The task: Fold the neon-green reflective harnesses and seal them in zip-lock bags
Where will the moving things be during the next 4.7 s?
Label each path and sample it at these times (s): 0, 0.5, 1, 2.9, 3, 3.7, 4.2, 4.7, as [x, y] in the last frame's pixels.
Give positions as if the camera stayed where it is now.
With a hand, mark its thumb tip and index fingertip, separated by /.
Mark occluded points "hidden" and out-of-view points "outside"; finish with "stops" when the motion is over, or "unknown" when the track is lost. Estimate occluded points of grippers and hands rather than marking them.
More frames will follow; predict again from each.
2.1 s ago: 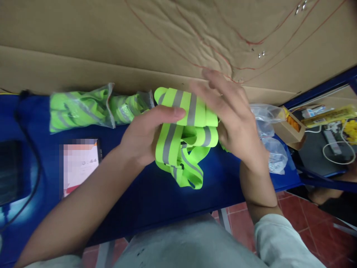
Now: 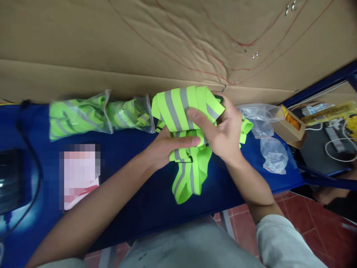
neon-green reflective harness: [187, 127] [186, 140] [183, 140] [169, 113] [177, 117] [185, 110] [168, 113] [176, 119]
left hand: [204, 140]/[202, 125] [204, 147]/[199, 144] [174, 109]/[185, 109] unknown
right hand: [191, 109]/[196, 100] [191, 132]/[179, 113] [207, 122]/[178, 108] [198, 129]/[176, 117] [214, 117]/[201, 93] [186, 119]/[178, 91] [194, 113]/[179, 89] [271, 109]/[263, 102]

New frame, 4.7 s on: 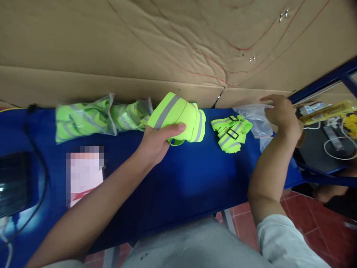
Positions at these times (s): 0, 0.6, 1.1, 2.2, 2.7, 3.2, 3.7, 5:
neon-green reflective harness: [178, 119] [186, 126] [186, 132] [189, 132] [181, 119] [180, 109] [179, 105] [148, 98]
clear zip-lock bag: [255, 113] [214, 90] [198, 110] [174, 63] [177, 47] [150, 35] [116, 32] [152, 97]
left hand: [188, 124]/[181, 106] [185, 129]/[188, 109] [192, 137]/[191, 127] [196, 133]/[194, 124] [183, 121]/[182, 112] [156, 93]/[182, 100] [182, 114]/[177, 92] [170, 105]/[176, 105]
right hand: [270, 109]/[262, 102] [226, 102]/[218, 103] [208, 129]/[205, 122] [212, 119]/[196, 118] [204, 117]/[200, 101] [184, 121]/[183, 106] [189, 122]/[183, 105] [185, 120]/[177, 110]

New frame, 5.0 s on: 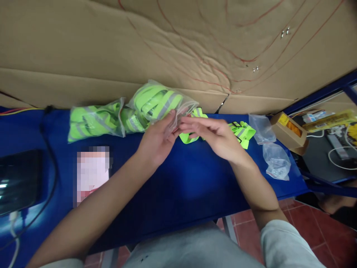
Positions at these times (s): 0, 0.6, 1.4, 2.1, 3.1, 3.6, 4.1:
neon-green reflective harness: [158, 103] [197, 135] [198, 143] [194, 145] [191, 140] [190, 142] [192, 144]
clear zip-lock bag: [162, 103] [195, 128] [196, 136] [193, 140] [191, 138] [189, 140] [191, 142]
left hand: [177, 110]/[183, 110] [142, 91]/[171, 112] [174, 111]/[180, 110] [189, 123]/[192, 121] [183, 122]/[183, 124] [192, 134]/[187, 133] [194, 137]/[193, 136]
right hand: [192, 124]/[184, 115] [224, 115]/[219, 118] [229, 113]/[226, 118] [212, 126]/[210, 129] [203, 133]/[207, 133] [200, 138]/[202, 137] [199, 138]/[202, 142]

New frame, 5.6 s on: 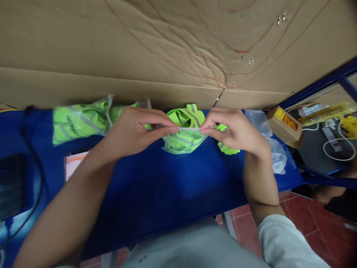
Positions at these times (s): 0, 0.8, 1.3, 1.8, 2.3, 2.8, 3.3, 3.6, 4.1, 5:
neon-green reflective harness: [184, 141] [240, 100] [248, 105] stops
clear zip-lock bag: [184, 138] [248, 90] [253, 101] stops
neon-green reflective harness: [228, 143] [228, 143] [228, 143] [232, 134] [202, 172] [201, 173] [173, 182] [174, 176] [178, 172] [183, 178]
left hand: [182, 131]/[180, 134] [176, 123]/[183, 97] [185, 134]/[190, 129] [185, 167]/[192, 160] [193, 194]/[194, 167] [208, 189]/[204, 159] [170, 157]/[177, 157] [167, 191]/[161, 189] [190, 224]/[192, 218] [193, 203]/[192, 188]
right hand: [201, 133]/[206, 135] [279, 82]/[284, 77] [274, 98]/[290, 84] [215, 149]/[217, 127] [204, 199]/[199, 167] [215, 167]/[214, 167] [189, 201]/[190, 168] [202, 190]/[197, 175] [217, 196]/[210, 190] [211, 203]/[216, 203]

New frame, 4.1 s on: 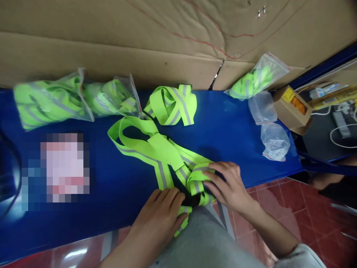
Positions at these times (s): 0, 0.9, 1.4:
neon-green reflective harness: [170, 160] [173, 167] [168, 162]
left hand: [181, 210]/[184, 205] [183, 192]/[182, 177] [177, 185]/[182, 168]
right hand: [210, 185]/[203, 179] [202, 192]/[207, 192] [185, 192]/[180, 181]

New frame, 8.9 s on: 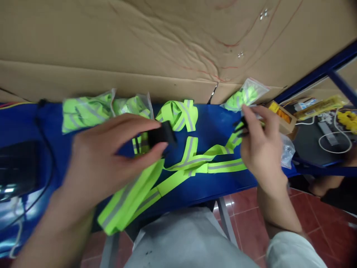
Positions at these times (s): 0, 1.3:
neon-green reflective harness: [173, 167] [178, 152]
right hand: [249, 135]/[243, 105] [188, 138]/[192, 110]

